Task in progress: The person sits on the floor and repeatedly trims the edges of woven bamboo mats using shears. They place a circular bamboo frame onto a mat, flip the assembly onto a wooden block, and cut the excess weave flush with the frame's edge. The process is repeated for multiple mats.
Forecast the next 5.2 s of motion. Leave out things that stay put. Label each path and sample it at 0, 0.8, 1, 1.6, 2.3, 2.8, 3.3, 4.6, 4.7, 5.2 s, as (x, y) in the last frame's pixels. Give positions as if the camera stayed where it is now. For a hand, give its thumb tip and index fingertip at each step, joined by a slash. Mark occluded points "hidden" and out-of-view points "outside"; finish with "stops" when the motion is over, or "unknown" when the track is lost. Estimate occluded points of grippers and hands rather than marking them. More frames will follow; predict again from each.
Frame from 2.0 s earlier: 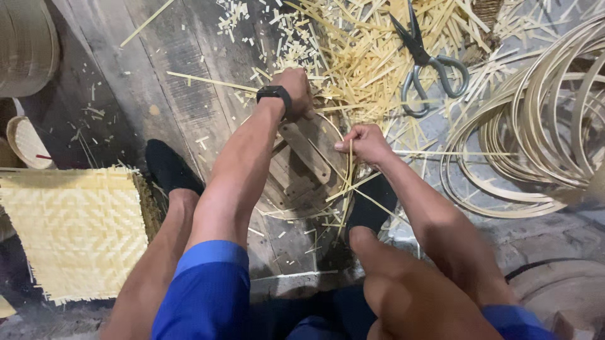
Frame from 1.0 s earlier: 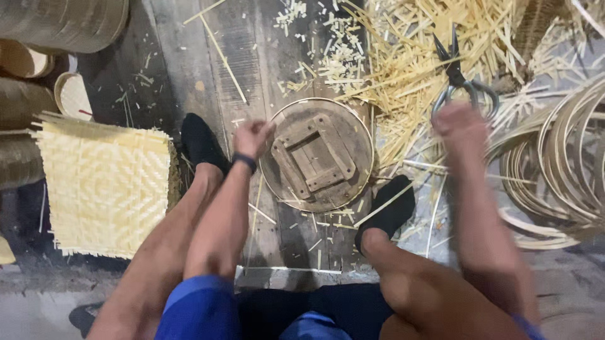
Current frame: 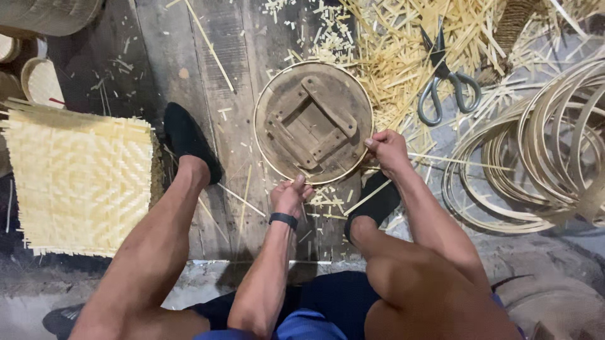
round wooden mold block: (314, 123) (339, 103) (356, 108) (396, 160) (351, 136) (321, 116) (311, 108) (311, 108) (311, 108) hidden
round woven bamboo tray: (314, 123) (325, 94) (338, 96) (292, 132) hidden hidden hidden hidden hidden hidden
square woven bamboo mat: (80, 181) (80, 181) (80, 181) (80, 181) (80, 181) (80, 181) (48, 153) (314, 97) (334, 106) (295, 101)
left hand: (301, 176)/(300, 181) (290, 141)/(280, 131) (277, 124)/(281, 116) (246, 149)/(244, 156) (295, 109)/(304, 113) (170, 149)/(133, 135) (118, 131)/(121, 138) (279, 147)/(274, 146) (317, 168)/(314, 160) (258, 131)/(247, 126)
right hand: (367, 140)/(372, 140) (329, 122)/(334, 103) (365, 123)/(353, 114) (449, 162)/(422, 140) (399, 123)/(376, 109) (363, 130)/(357, 129) (376, 123)/(373, 124) (311, 144)/(308, 113) (314, 145)/(312, 115) (305, 144)/(302, 114)

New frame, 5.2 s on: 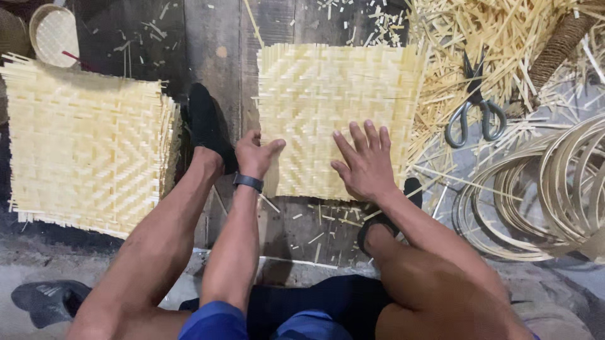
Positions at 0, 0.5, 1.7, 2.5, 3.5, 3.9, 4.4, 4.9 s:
thin bamboo hoop: hidden hidden outside (500, 132) (378, 131) (377, 128) (392, 100) (416, 97)
left hand: (283, 143)/(271, 136) (281, 142)/(260, 132) (293, 126)/(260, 106) (348, 94)/(372, 98) (271, 100)/(283, 121) (266, 102)/(278, 128) (273, 116)/(288, 146) (283, 128)/(298, 158)
right hand: (335, 164)/(338, 135) (600, 210)/outside outside outside (506, 89)/(490, 127) (523, 96)/(482, 118) (539, 103)/(495, 126) (533, 120)/(494, 141)

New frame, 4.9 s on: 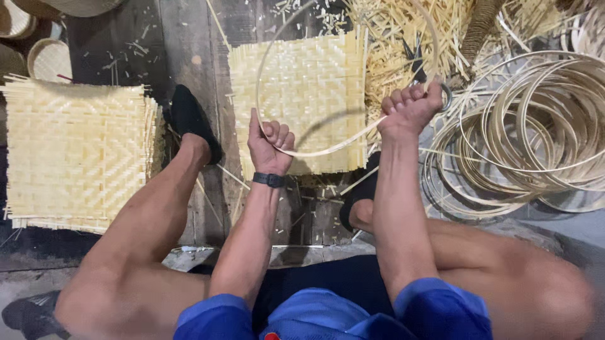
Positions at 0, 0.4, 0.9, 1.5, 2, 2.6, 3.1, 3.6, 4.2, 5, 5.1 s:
square woven bamboo mat: (299, 104) (299, 104) (299, 104) (299, 104) (299, 104) (299, 104) (304, 93) (307, 91) (306, 103) (306, 111) (309, 110)
thin bamboo hoop: (348, 70) (310, 85) (306, 99) (308, 103) (310, 108) (308, 107) (311, 103) (311, 102) (307, 111) (307, 117) (311, 117)
left hand: (247, 112)/(263, 135) (228, 111)/(243, 111) (244, 114)/(241, 112) (252, 119)/(250, 111) (255, 122)/(253, 116) (261, 97)/(253, 85) (292, 50)/(292, 48) (294, 52)/(293, 50) (294, 60)/(290, 70) (290, 67)/(285, 69) (282, 62)/(273, 56)
right hand: (440, 77)/(416, 97) (394, 66)/(383, 61) (364, 97)/(368, 92) (362, 103)/(366, 98) (364, 105)/(367, 100) (326, 129)/(339, 96) (289, 165)/(285, 130) (291, 136)/(292, 119) (331, 49)/(333, 57) (320, 41)/(326, 43) (290, 38)/(295, 48)

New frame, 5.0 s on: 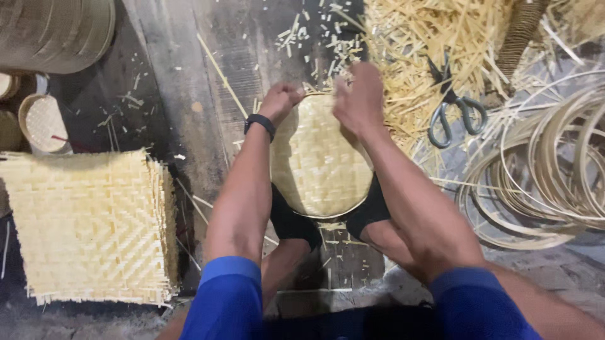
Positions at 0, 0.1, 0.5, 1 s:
left hand: (298, 91)/(292, 91) (289, 90)/(278, 81) (260, 128)/(270, 142) (259, 123)/(268, 141)
right hand: (334, 80)/(341, 74) (296, 80)/(304, 83) (269, 108)/(305, 114) (302, 217)/(291, 195)

